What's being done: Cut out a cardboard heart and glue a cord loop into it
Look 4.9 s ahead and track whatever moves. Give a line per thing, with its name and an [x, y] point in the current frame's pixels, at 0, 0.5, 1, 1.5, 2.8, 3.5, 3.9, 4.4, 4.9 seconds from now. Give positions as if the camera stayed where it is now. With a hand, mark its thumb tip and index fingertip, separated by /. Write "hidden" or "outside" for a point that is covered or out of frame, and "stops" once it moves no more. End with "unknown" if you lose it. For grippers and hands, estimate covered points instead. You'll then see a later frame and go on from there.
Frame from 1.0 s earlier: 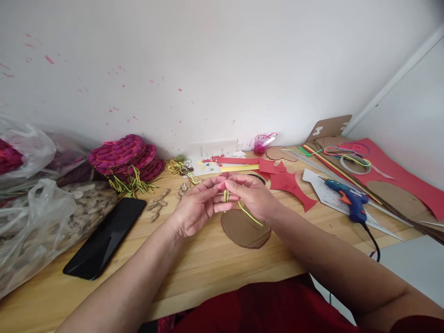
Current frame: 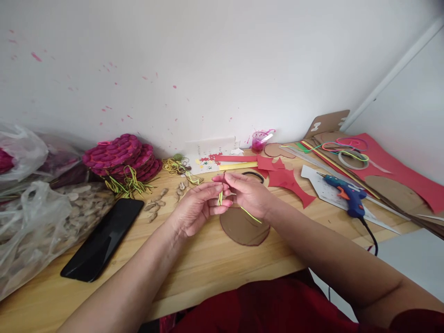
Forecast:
yellow-green cord: [221, 198] [215, 192] [212, 188] [211, 184] [212, 181] [211, 184] [208, 187] [211, 182] [208, 182]
left hand: [226, 187]/[227, 185] [214, 178]/[213, 178] [203, 172]/[202, 174] [202, 171]/[200, 173] [198, 169]/[194, 172] [202, 170]/[196, 173] stops
right hand: [225, 175]/[217, 180] [210, 200]/[217, 207] [210, 202]/[219, 210] [213, 193]/[215, 199] [220, 186]/[222, 188] [220, 188]/[220, 192] [220, 189]/[219, 192] [222, 189]/[221, 194] [222, 190]/[221, 195]

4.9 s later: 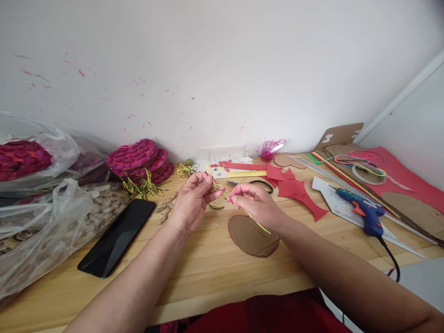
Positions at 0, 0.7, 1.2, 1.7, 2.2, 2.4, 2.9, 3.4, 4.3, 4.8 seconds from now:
yellow-green cord: [219, 189] [223, 191] [223, 191] [222, 192] [226, 198] [227, 201] [247, 209] [246, 194] [245, 202] [233, 201]
left hand: [215, 177]/[209, 181] [220, 180]/[212, 182] [221, 181]/[212, 182] [222, 182]/[214, 184] [227, 187]/[219, 188] [230, 189]/[221, 190] [234, 193]/[228, 197] [221, 184]/[216, 189] [237, 202]/[238, 208] [230, 187]/[234, 185]
right hand: [233, 197]/[231, 202] [234, 195]/[234, 199] [231, 196]/[232, 197] [235, 195]/[236, 196] [241, 185]/[243, 185] [244, 182]/[245, 182] [238, 186]/[243, 189] [264, 159]/[264, 163] [234, 187]/[242, 196] [231, 192]/[234, 199]

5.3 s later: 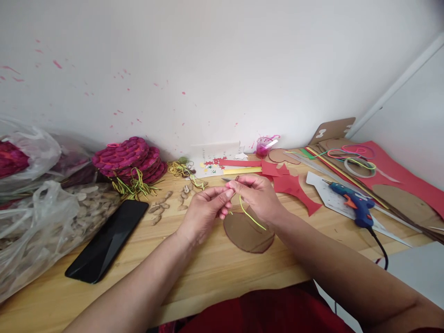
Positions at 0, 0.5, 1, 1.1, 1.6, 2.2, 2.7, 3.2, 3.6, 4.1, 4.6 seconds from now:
yellow-green cord: [240, 200] [240, 197] [243, 207] [243, 207] [217, 206] [227, 193] [229, 193] [228, 195] [228, 198] [230, 195] [231, 195]
left hand: [236, 190]/[233, 194] [234, 190]/[234, 196] [223, 184]/[222, 187] [217, 181]/[216, 183] [228, 185]/[224, 189] [233, 191]/[230, 195] [231, 190]/[230, 194] [232, 194]/[230, 197] stops
right hand: [229, 183]/[231, 192] [232, 178]/[234, 187] [234, 175]/[225, 181] [233, 183]/[223, 181] [226, 188]/[222, 185] [231, 187]/[226, 176] [231, 182]/[225, 181] [230, 184]/[230, 184] [227, 184]/[230, 189] [230, 183]/[233, 188] [230, 181]/[231, 186]

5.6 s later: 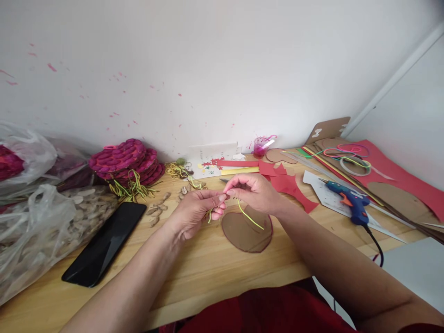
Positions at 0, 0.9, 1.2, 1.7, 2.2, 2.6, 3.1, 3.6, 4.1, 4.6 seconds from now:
yellow-green cord: [238, 201] [238, 201] [238, 201] [238, 193] [225, 197] [238, 204] [219, 207] stops
left hand: [230, 197]/[226, 200] [229, 197]/[225, 200] [229, 198]/[225, 202] [224, 192]/[221, 196] [227, 195]/[224, 200] [226, 195]/[222, 198] [228, 198]/[227, 201] [227, 192]/[230, 199] [224, 190]/[226, 195] [223, 189]/[226, 188]
right hand: [227, 191]/[224, 194] [231, 188]/[226, 194] [231, 189]/[225, 195] [233, 179]/[229, 181] [223, 199]/[214, 185] [223, 195]/[219, 190] [228, 191]/[227, 194] [231, 190]/[229, 194] [229, 193]/[228, 197] [228, 195]/[226, 199]

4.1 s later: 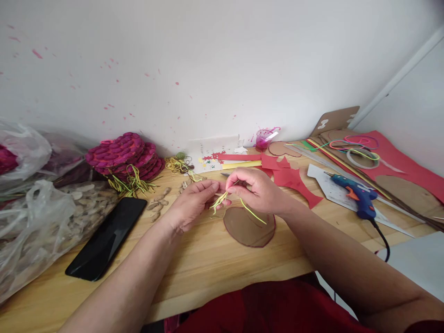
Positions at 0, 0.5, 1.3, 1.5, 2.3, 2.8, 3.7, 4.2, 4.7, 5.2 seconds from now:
yellow-green cord: [222, 199] [223, 200] [223, 198] [223, 199] [224, 195] [223, 193] [232, 180] [225, 189] stops
left hand: [226, 185]/[228, 190] [225, 184]/[228, 183] [225, 184]/[226, 181] [227, 185]/[228, 181] [219, 178]/[225, 175] [227, 183]/[228, 185] [225, 190]/[222, 201] [217, 177]/[222, 177] [217, 177]/[223, 175] [218, 178]/[226, 175]
right hand: [231, 188]/[230, 192] [230, 190]/[228, 195] [228, 191]/[227, 195] [227, 193]/[227, 196] [229, 188]/[229, 192] [230, 185]/[228, 190] [239, 172]/[238, 176] [232, 182]/[231, 185] stops

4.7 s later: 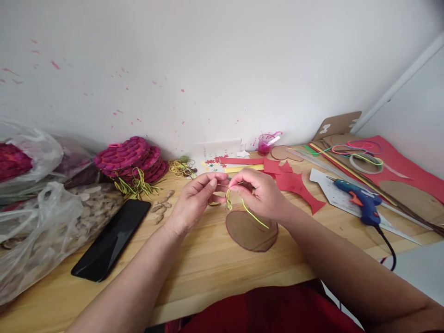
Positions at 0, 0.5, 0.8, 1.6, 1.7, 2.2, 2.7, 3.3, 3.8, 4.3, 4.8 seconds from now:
yellow-green cord: [229, 195] [227, 193] [225, 194] [226, 192] [225, 193] [226, 190] [225, 192] [242, 203] stops
left hand: [220, 179]/[226, 177] [221, 181]/[229, 178] [218, 179]/[226, 176] [222, 181]/[235, 182] [220, 179]/[233, 181] [216, 177]/[232, 177] [219, 177]/[229, 177] [233, 189]/[232, 191] [233, 193]/[230, 194] [230, 192]/[228, 194] [234, 195]/[229, 197]
right hand: [236, 185]/[232, 188] [233, 186]/[231, 188] [233, 185]/[232, 189] [233, 185]/[232, 189] [233, 186]/[231, 189] [235, 182]/[234, 186] [233, 185]/[231, 187] [234, 185]/[232, 189] [232, 186]/[231, 191] [229, 191]/[225, 188] [233, 188]/[230, 192]

